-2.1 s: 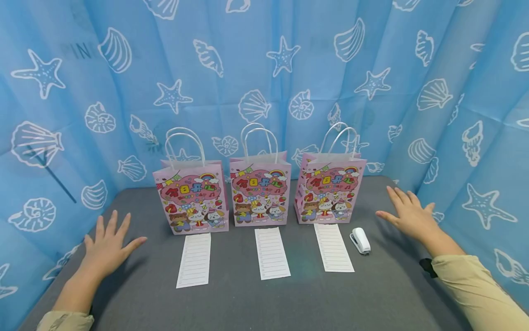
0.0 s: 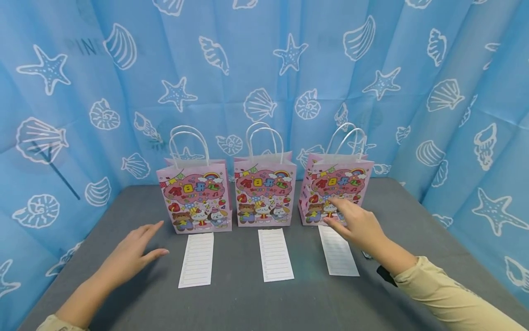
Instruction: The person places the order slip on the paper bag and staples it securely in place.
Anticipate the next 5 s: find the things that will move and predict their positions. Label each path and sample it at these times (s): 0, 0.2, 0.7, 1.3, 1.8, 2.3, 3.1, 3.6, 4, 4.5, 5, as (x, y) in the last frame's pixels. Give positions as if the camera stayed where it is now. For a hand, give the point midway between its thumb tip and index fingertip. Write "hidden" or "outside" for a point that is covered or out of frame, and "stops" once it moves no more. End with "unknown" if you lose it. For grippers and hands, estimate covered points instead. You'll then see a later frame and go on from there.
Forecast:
left hand: (171, 238) (174, 239) (178, 244) (183, 245) (187, 247) (190, 250) (190, 249) (192, 251) (193, 251) (195, 253) (198, 252)
right hand: (331, 210) (326, 212) (312, 216) (293, 221) (276, 228) (258, 235) (230, 243) (215, 247) (213, 249) stops

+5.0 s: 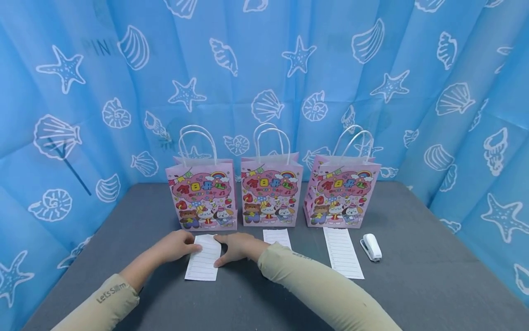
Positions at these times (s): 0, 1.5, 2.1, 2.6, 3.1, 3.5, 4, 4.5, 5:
white lined order slip: (203, 257) (212, 225) (210, 215) (209, 209) (205, 203) (205, 197) (204, 193) (204, 189) (206, 189)
left hand: (204, 250) (211, 222) (204, 203) (198, 192) (184, 173) (189, 164) (196, 167) stops
right hand: (218, 251) (228, 202) (226, 196) (224, 191) (221, 185) (222, 179) (219, 175) (222, 158) (220, 163)

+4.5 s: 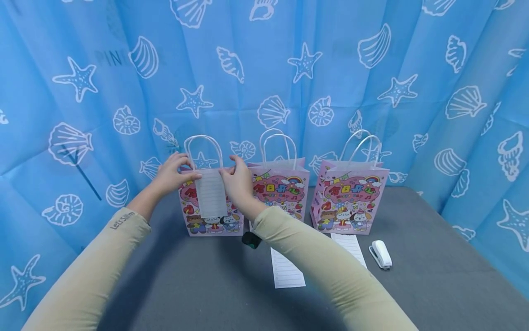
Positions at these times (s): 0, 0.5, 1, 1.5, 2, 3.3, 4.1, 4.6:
right hand: (228, 163) (226, 167) (226, 167) (226, 163) (248, 154) (328, 159) (354, 171) (365, 179)

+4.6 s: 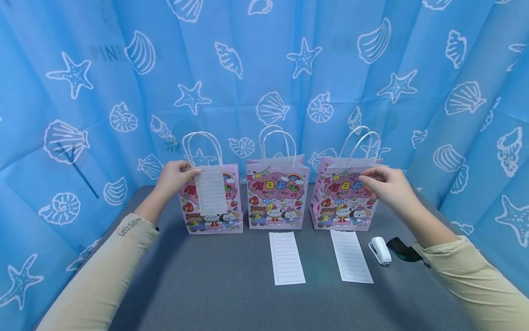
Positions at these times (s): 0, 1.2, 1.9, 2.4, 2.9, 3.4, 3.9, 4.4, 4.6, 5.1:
small white stapler: (380, 251) (380, 251) (380, 251) (380, 251) (379, 250) (378, 250) (380, 248) (378, 241) (376, 237) (368, 231)
right hand: (365, 176) (380, 203) (384, 222) (386, 236) (384, 245) (382, 249) (382, 246) (381, 237) (379, 233) (372, 225)

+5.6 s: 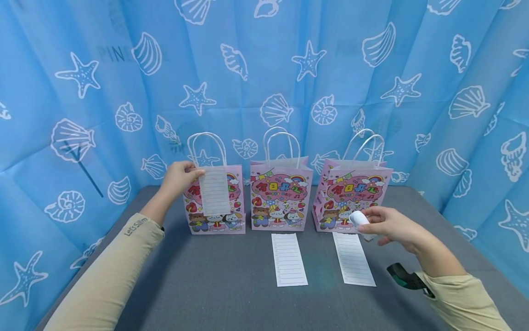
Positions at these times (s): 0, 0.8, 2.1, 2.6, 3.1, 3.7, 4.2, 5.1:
small white stapler: (362, 224) (345, 212) (320, 201) (310, 196) (304, 190) (294, 184) (281, 176) (263, 168)
right hand: (364, 220) (346, 208) (320, 198) (314, 191) (307, 184) (295, 179) (284, 174) (266, 166)

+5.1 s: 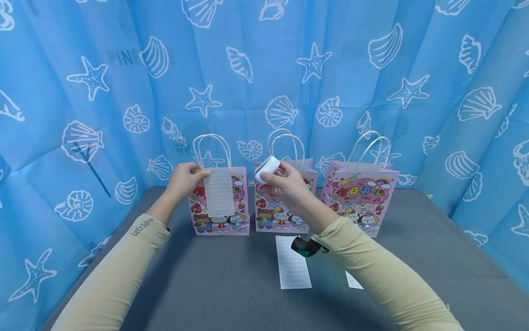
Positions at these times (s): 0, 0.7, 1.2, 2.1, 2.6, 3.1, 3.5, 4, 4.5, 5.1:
small white stapler: (267, 169) (249, 169) (236, 167) (220, 163) (214, 165) (214, 168) (216, 168) (220, 151) (255, 146) (302, 156)
left hand: (211, 174) (211, 174) (211, 174) (211, 174) (210, 174) (211, 174) (213, 175) (211, 175) (210, 168) (193, 172)
right hand: (270, 168) (251, 169) (238, 166) (219, 163) (214, 164) (216, 169) (217, 169) (220, 153) (257, 143) (302, 153)

